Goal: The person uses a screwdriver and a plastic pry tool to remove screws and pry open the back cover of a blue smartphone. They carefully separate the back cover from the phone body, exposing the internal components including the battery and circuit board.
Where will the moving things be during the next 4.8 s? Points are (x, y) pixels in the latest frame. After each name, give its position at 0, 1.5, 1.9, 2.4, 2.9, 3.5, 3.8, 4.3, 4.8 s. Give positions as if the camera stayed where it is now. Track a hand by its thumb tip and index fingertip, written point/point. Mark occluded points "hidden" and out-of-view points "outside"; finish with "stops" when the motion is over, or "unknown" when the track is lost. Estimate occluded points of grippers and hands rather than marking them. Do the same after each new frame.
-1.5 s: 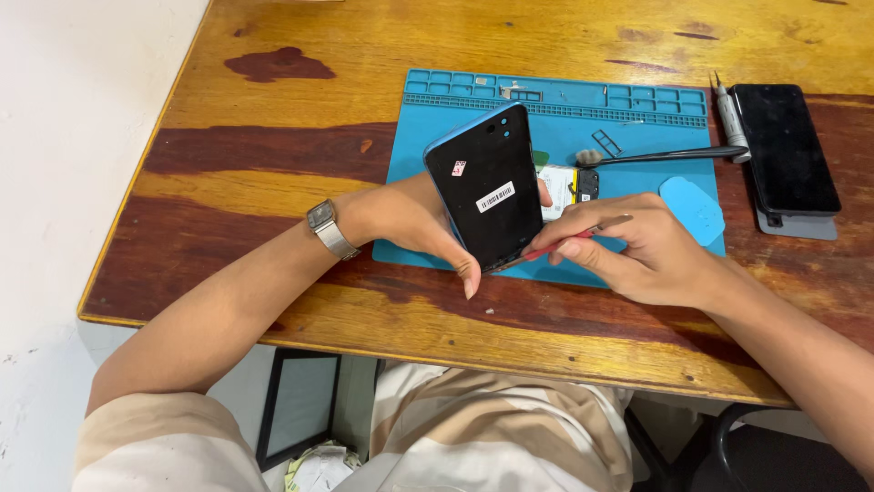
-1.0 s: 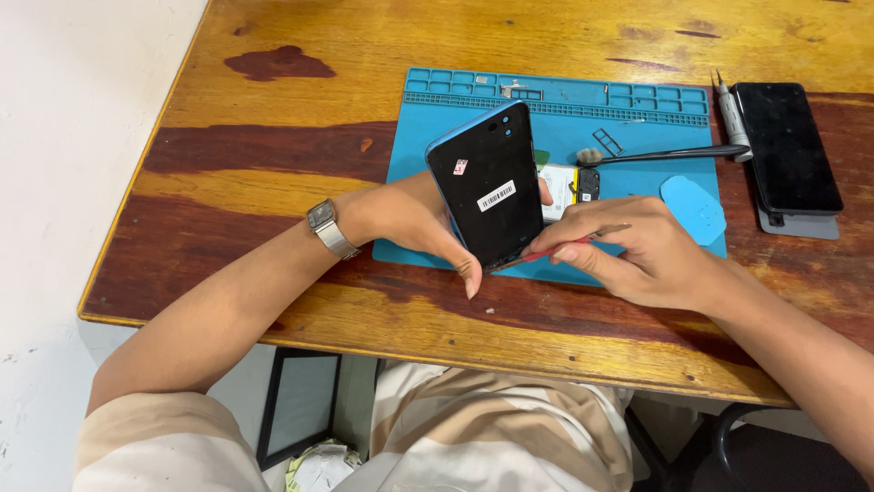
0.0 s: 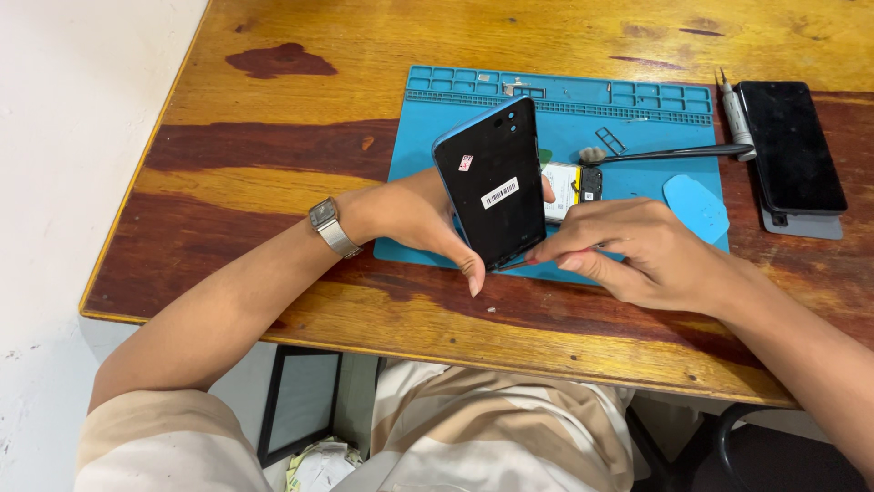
blue phone back cover with black interior: (492, 184) (493, 182) (485, 182) (469, 187) stops
red-handled metal pry tool: (569, 251) (571, 260) (570, 270) (517, 356) (525, 352) (557, 294) (556, 292) (522, 342) (527, 347)
left hand: (481, 295)/(546, 196) (482, 295)/(539, 197) (480, 299)/(528, 204) (484, 306)/(520, 206) (483, 309)/(513, 207) (482, 309)/(514, 214) (483, 309)/(506, 219) (485, 307)/(513, 209) (481, 307)/(512, 207)
right hand: (558, 265)/(539, 259) (561, 277)/(543, 266) (554, 289)/(543, 271) (498, 343)/(519, 325) (494, 337)/(510, 314) (520, 308)/(525, 287) (521, 307)/(521, 287) (496, 340)/(508, 315) (503, 341)/(528, 324)

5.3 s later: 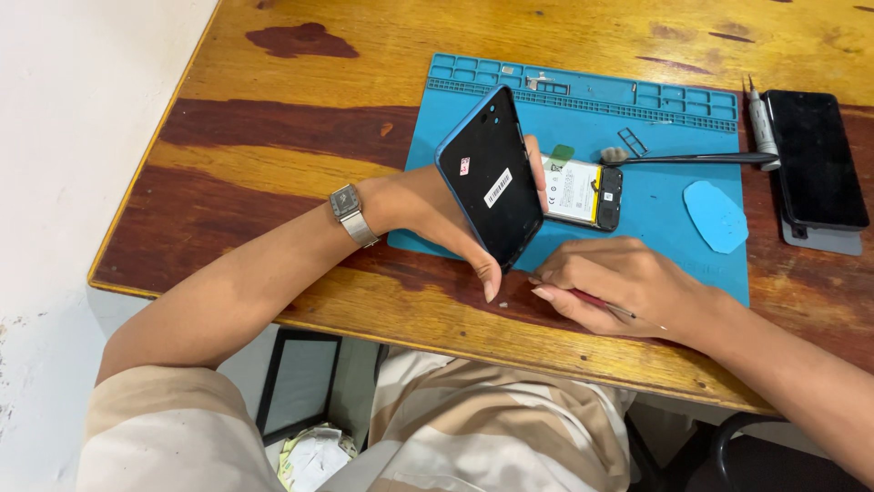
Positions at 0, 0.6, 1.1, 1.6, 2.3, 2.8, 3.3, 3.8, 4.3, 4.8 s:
blue phone back cover with black interior: (492, 178) (492, 172) (483, 133) (486, 137) (495, 138) (474, 123) (474, 126) (488, 152) (499, 158) (496, 160)
red-handled metal pry tool: (587, 298) (575, 323) (563, 323) (575, 327) (569, 329) (570, 325) (586, 312) (606, 273) (605, 275) (613, 252)
left hand: (490, 303)/(485, 257) (492, 292)/(536, 195) (479, 263)/(535, 157) (481, 272)/(538, 166) (484, 272)/(540, 168) (496, 264)/(528, 136) (504, 262)/(534, 133) (516, 286)/(550, 164) (525, 293)/(572, 174) (519, 295)/(561, 181)
right hand: (540, 297)/(560, 289) (535, 322)/(560, 298) (520, 314)/(568, 319) (531, 323)/(561, 300) (526, 320)/(569, 306) (527, 299)/(575, 303) (544, 277)/(588, 285) (547, 268)/(551, 236) (546, 265)/(549, 252) (556, 255)/(552, 253)

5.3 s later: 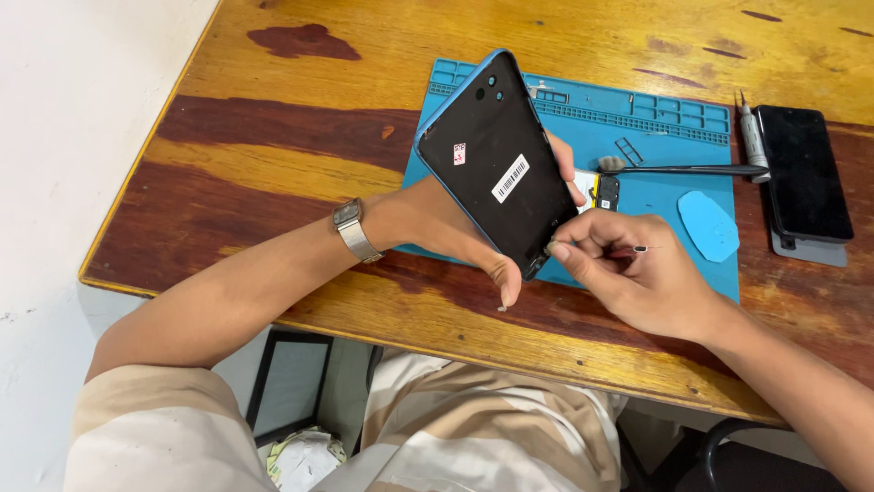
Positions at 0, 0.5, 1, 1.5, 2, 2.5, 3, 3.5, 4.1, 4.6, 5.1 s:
blue phone back cover with black interior: (498, 163) (493, 135) (492, 131) (504, 155) (561, 113) (569, 141) (569, 151) (563, 155) (568, 158) stops
red-handled metal pry tool: (628, 250) (638, 241) (664, 203) (708, 168) (703, 208) (630, 233) (597, 242) (582, 225) (587, 214) (586, 231) (588, 231)
small black phone part: (549, 247) (588, 215) (615, 208) (646, 200) stops
left hand: (518, 306)/(562, 184) (504, 276)/(545, 157) (504, 266)/(541, 151) (506, 285)/(553, 175) (483, 167)/(567, 174) (486, 134)/(575, 182) (499, 145)/(570, 198) (503, 143)/(558, 203) (505, 143)/(560, 214) (514, 144)/(559, 216) (512, 147)/(559, 216)
right hand: (561, 255)/(559, 257) (603, 229)/(602, 213) (654, 220)/(656, 201) (665, 158)/(655, 175) (660, 215)/(650, 200) (602, 240)/(586, 220) (578, 252)/(554, 235) (567, 229)/(550, 217) (575, 216)/(554, 211) (567, 239)/(547, 224) (569, 240)/(549, 227)

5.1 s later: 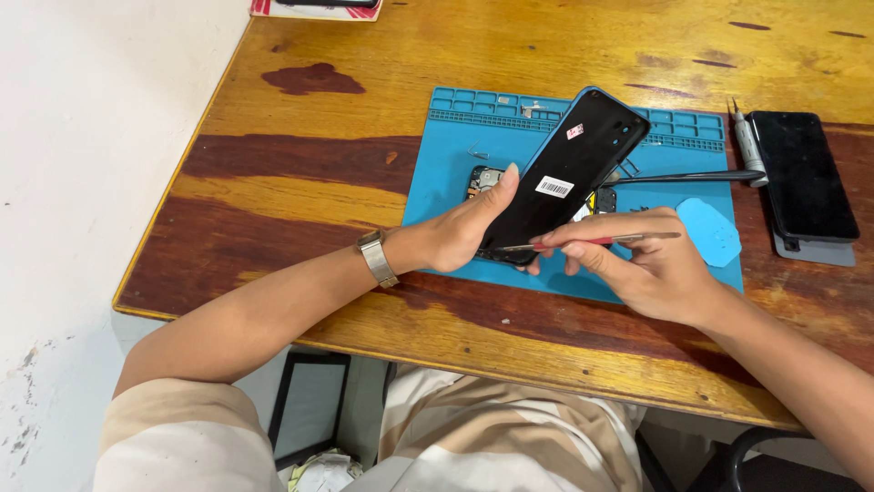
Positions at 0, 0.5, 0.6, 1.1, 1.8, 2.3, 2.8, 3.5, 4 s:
left hand: (507, 167)/(558, 228) (512, 176)/(554, 232) (515, 177)/(554, 239) (516, 181)/(558, 222) (514, 178)/(561, 234) (505, 179)/(552, 239) (507, 178)/(554, 237) (506, 185)/(536, 234) (506, 189)/(546, 228)

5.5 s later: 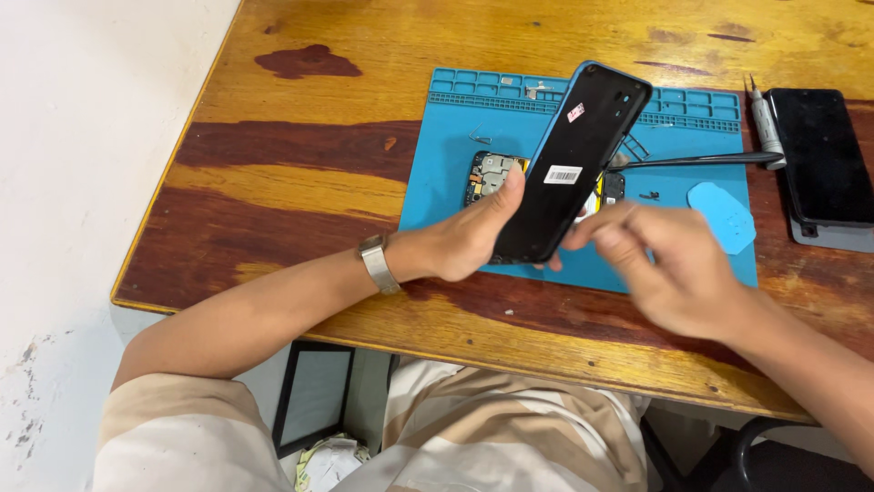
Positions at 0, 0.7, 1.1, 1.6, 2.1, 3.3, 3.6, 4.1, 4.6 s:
blue phone back cover with black interior: (567, 163) (576, 179) (575, 175) (584, 177) (591, 178) (575, 162) (585, 166) (594, 166) (587, 158)
red-handled metal pry tool: (605, 235) (562, 284) (564, 290) (566, 290) (566, 287) (582, 261) (581, 259) (590, 254) (597, 246)
left hand: (510, 166)/(581, 217) (520, 210)/(568, 232) (526, 202)/(579, 240) (516, 215)/(569, 228) (530, 206)/(522, 245) (527, 247)/(571, 208) (537, 247)/(574, 208) (532, 236)/(582, 189) (521, 228)/(576, 173)
right hand: (594, 236)/(576, 242) (538, 296)/(533, 273) (545, 295)/(544, 278) (548, 296)/(547, 279) (548, 294)/(547, 275) (538, 283)/(547, 252) (547, 275)/(551, 255) (554, 271)/(556, 250) (557, 259)/(563, 241)

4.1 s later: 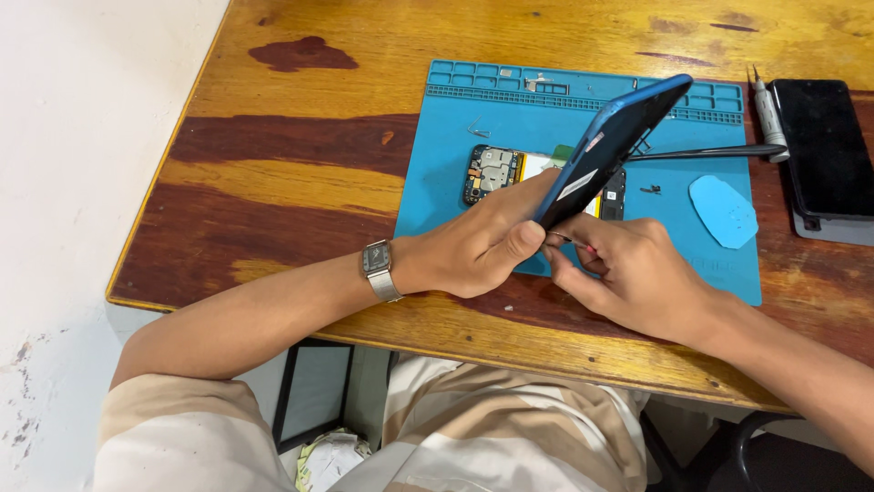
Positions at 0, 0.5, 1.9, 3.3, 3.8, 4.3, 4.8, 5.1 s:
blue phone back cover with black interior: (598, 161) (591, 152) (579, 148) (538, 116) (540, 107) (524, 103) (530, 110) (539, 123)
red-handled metal pry tool: (591, 250) (599, 242) (668, 162) (688, 226) (657, 207) (639, 214) (643, 201) (644, 214)
small dark phone bracket: hidden (551, 241) hidden (590, 311) stops
left hand: (534, 233)/(585, 185) (523, 225)/(579, 168) (499, 220)/(579, 167) (470, 154)/(570, 156) (450, 114)/(569, 134) (437, 118)/(549, 118) (438, 126)/(555, 141) (446, 137)/(563, 139)
right hand: (555, 268)/(557, 246) (558, 256)/(564, 237) (649, 200)/(690, 201) (663, 215)/(620, 237) (638, 226)/(611, 209) (612, 216)/(592, 213) (628, 197)/(602, 206) (633, 230)/(598, 219)

